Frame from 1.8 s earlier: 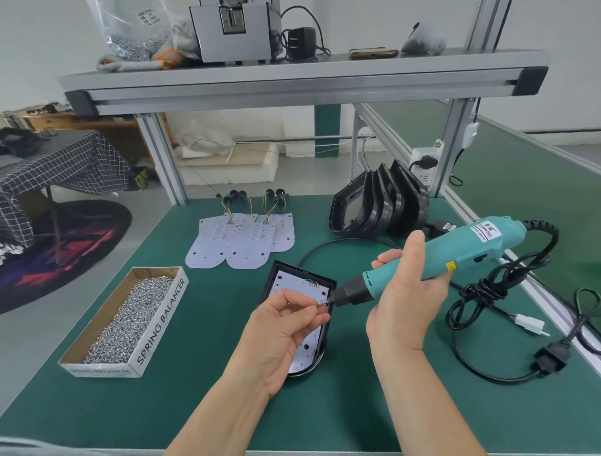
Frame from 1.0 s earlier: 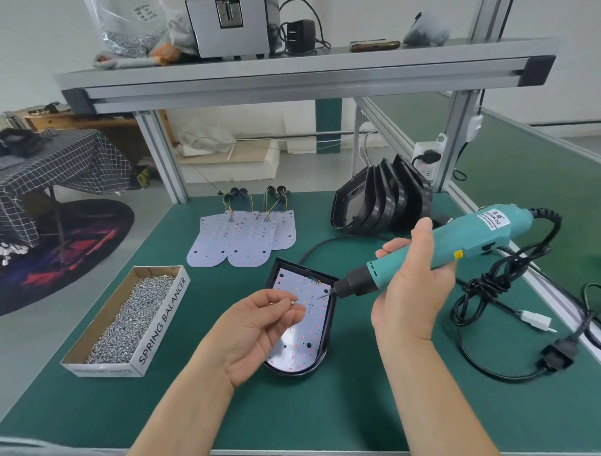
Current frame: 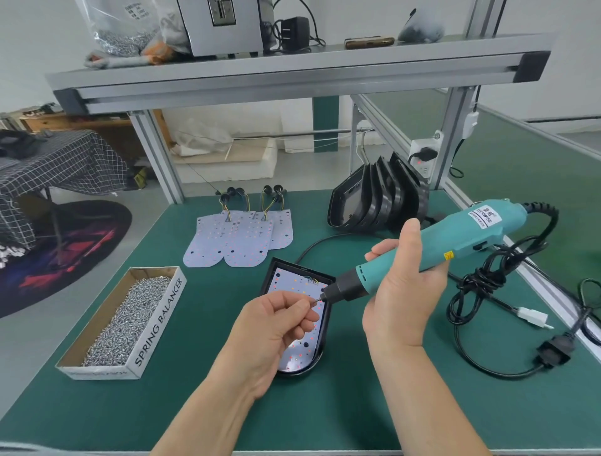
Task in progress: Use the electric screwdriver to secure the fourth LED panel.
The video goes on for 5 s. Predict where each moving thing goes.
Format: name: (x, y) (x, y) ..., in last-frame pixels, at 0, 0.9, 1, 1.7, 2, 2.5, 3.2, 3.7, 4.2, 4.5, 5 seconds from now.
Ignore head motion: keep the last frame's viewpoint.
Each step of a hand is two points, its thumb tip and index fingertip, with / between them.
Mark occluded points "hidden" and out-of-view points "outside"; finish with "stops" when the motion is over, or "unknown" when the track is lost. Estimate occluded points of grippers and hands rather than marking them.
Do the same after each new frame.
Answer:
teal electric screwdriver: (431, 247) (395, 250) (386, 253) (360, 256) (357, 254) (391, 252) (427, 273) (430, 273) (435, 273) (439, 269) (437, 267)
assembled black lamp with LED panel: (296, 318) (312, 315) stops
left hand: (305, 305)/(314, 306) (299, 317)/(286, 331) (301, 316)/(285, 324) (300, 314)/(287, 323) (299, 310)/(284, 321) (302, 311)/(287, 322) (287, 300)/(291, 285) (306, 284)/(314, 292) (312, 306)/(316, 305) (318, 301)/(322, 305) (320, 310)/(326, 305)
right hand: (411, 221)/(411, 235) (366, 234)/(372, 246) (355, 241)/(362, 250) (327, 253)/(338, 261) (321, 254)/(335, 265) (355, 236)/(361, 243) (419, 245)/(406, 254) (423, 244)/(409, 259) (431, 242)/(414, 257) (439, 240)/(419, 255) (434, 236)/(417, 251)

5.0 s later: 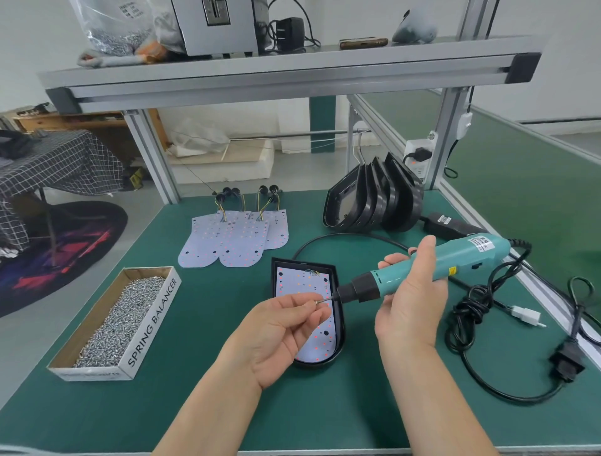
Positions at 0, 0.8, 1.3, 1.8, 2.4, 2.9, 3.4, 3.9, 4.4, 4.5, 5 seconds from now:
teal electric screwdriver: (430, 266) (427, 271) (431, 265) (392, 216) (328, 204) (306, 200) (313, 204) (426, 261) (430, 291) (456, 308) (456, 308)
assembled black lamp with LED panel: (308, 312) (308, 312) (308, 312) (319, 320) (316, 319) (316, 319) (318, 319) (314, 318) stops
left hand: (314, 309)/(321, 304) (317, 306)/(325, 302) (311, 306)/(302, 278) (303, 301)/(297, 307) (302, 297)/(295, 303) (301, 299)/(298, 302) (302, 298)/(299, 302) (296, 303)/(301, 307) (289, 301)/(291, 307) (289, 298)/(292, 307) (289, 296)/(294, 306)
right hand: (427, 235)/(411, 250) (423, 242)/(408, 257) (429, 237)/(414, 251) (369, 201)/(374, 212) (306, 200)/(321, 211) (285, 203)/(302, 211) (291, 202)/(305, 208) (412, 241)/(425, 254) (422, 273)/(423, 251) (422, 256)/(423, 246) (435, 259)/(426, 246)

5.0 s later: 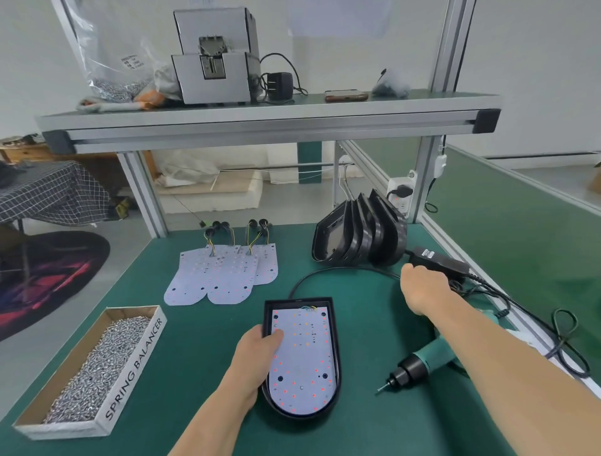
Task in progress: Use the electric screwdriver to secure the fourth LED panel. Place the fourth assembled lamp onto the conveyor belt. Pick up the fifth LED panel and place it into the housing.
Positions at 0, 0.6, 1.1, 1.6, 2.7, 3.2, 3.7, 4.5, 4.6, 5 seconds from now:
assembled black lamp with LED panel: (301, 357) (301, 355) (306, 349) (363, 332) hidden hidden outside outside hidden hidden
left hand: (279, 335)/(284, 346) (278, 333)/(291, 333) (286, 321)/(298, 315) (336, 309)/(341, 297) unknown
right hand: (421, 293)/(412, 280) (402, 251)/(393, 249) (409, 232)/(407, 225) (369, 282)/(354, 287) unknown

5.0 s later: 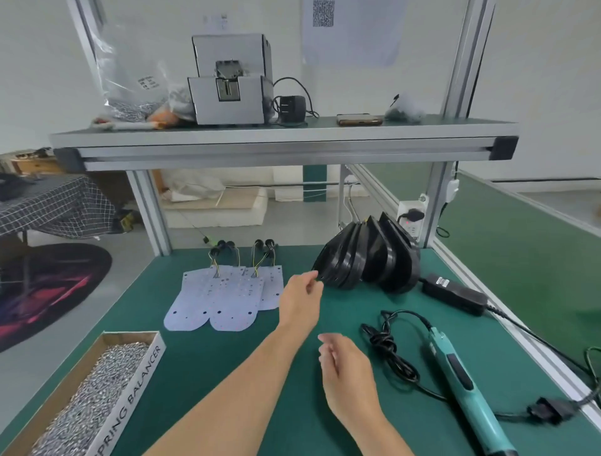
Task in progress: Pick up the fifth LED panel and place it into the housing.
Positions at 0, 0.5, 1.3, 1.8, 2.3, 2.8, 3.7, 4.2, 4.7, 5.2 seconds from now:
black plastic lamp housing: (330, 254) (333, 250) (316, 334) (300, 333) (293, 344) (300, 356) outside outside outside outside
white LED panel with cable: (236, 301) (236, 301) (236, 301) (246, 307) (255, 311) (246, 285) (322, 301) (257, 340) (256, 385) (249, 375)
left hand: (316, 281)/(315, 271) (332, 267)/(327, 277) (271, 277)/(255, 274) (257, 279)/(253, 273) (257, 279)/(252, 282) (258, 235)/(243, 250) (345, 92)/(296, 126) (254, 265)/(247, 284) (321, 337)/(286, 350) (315, 321)/(300, 325)
right hand: (327, 345)/(317, 335) (331, 350)/(318, 345) (332, 346)/(339, 320) (319, 355)/(322, 324) (322, 360)/(317, 337) (328, 352)/(322, 340) (309, 336)/(323, 295) (382, 265)/(367, 261) (382, 294)/(369, 295) (368, 301)/(355, 299)

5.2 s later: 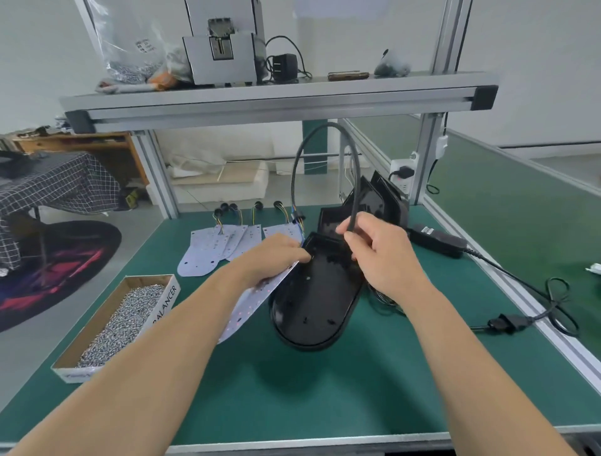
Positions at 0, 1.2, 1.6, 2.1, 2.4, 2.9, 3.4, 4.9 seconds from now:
black plastic lamp housing: (317, 292) (279, 299) (268, 291) (270, 302) (259, 305) (267, 297) (266, 295) (294, 286)
white LED panel with cable: (252, 301) (226, 316) (222, 320) (220, 327) (217, 330) (227, 326) (226, 326) (273, 302)
left hand: (308, 258)/(295, 260) (282, 250)/(261, 259) (279, 253)/(275, 260) (264, 254)/(250, 264) (265, 258)/(251, 271) (269, 259)/(250, 259) (282, 256)/(257, 269) (264, 258)/(265, 263)
right hand: (351, 234)/(340, 232) (306, 182)/(307, 203) (295, 195)/(288, 192) (278, 230)/(275, 199) (305, 258)/(301, 255) (291, 258)/(297, 256) (300, 257)/(299, 235) (306, 254)/(311, 229)

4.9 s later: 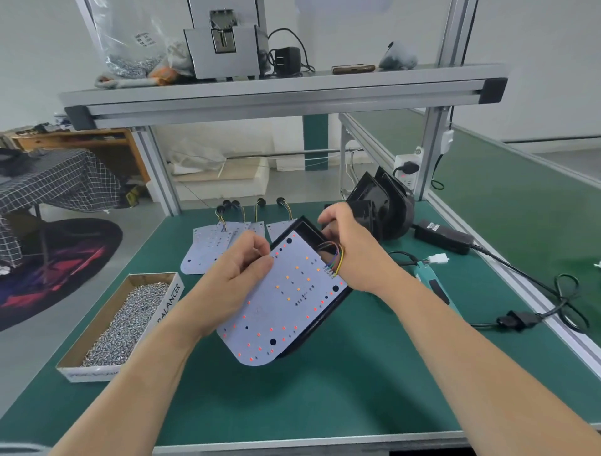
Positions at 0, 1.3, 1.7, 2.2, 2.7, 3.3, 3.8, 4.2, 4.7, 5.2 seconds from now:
black plastic lamp housing: (310, 287) (286, 286) (297, 286) (293, 270) (304, 293) (305, 306) (313, 338) (304, 351) (302, 330) (303, 320)
white LED panel with cable: (280, 301) (311, 349) (336, 368) (312, 341) (309, 302) (306, 307) (314, 339) (305, 351) (302, 331) (303, 320)
left hand: (270, 256)/(271, 261) (273, 270)/(285, 243) (278, 280)/(286, 250) (268, 274)/(275, 239) (264, 270)/(284, 287) (296, 291)/(291, 282) (306, 295)/(312, 292) (302, 306)/(306, 301) (302, 295)/(295, 282) (306, 288)/(301, 272)
right hand: (312, 252)/(317, 226) (308, 257)/(297, 256) (314, 221)/(304, 258) (318, 287)/(344, 278) (337, 282)/(332, 247) (328, 270)/(353, 237) (328, 271)/(309, 254) (345, 245)/(307, 269) (318, 277)/(310, 285) (346, 266)/(320, 262)

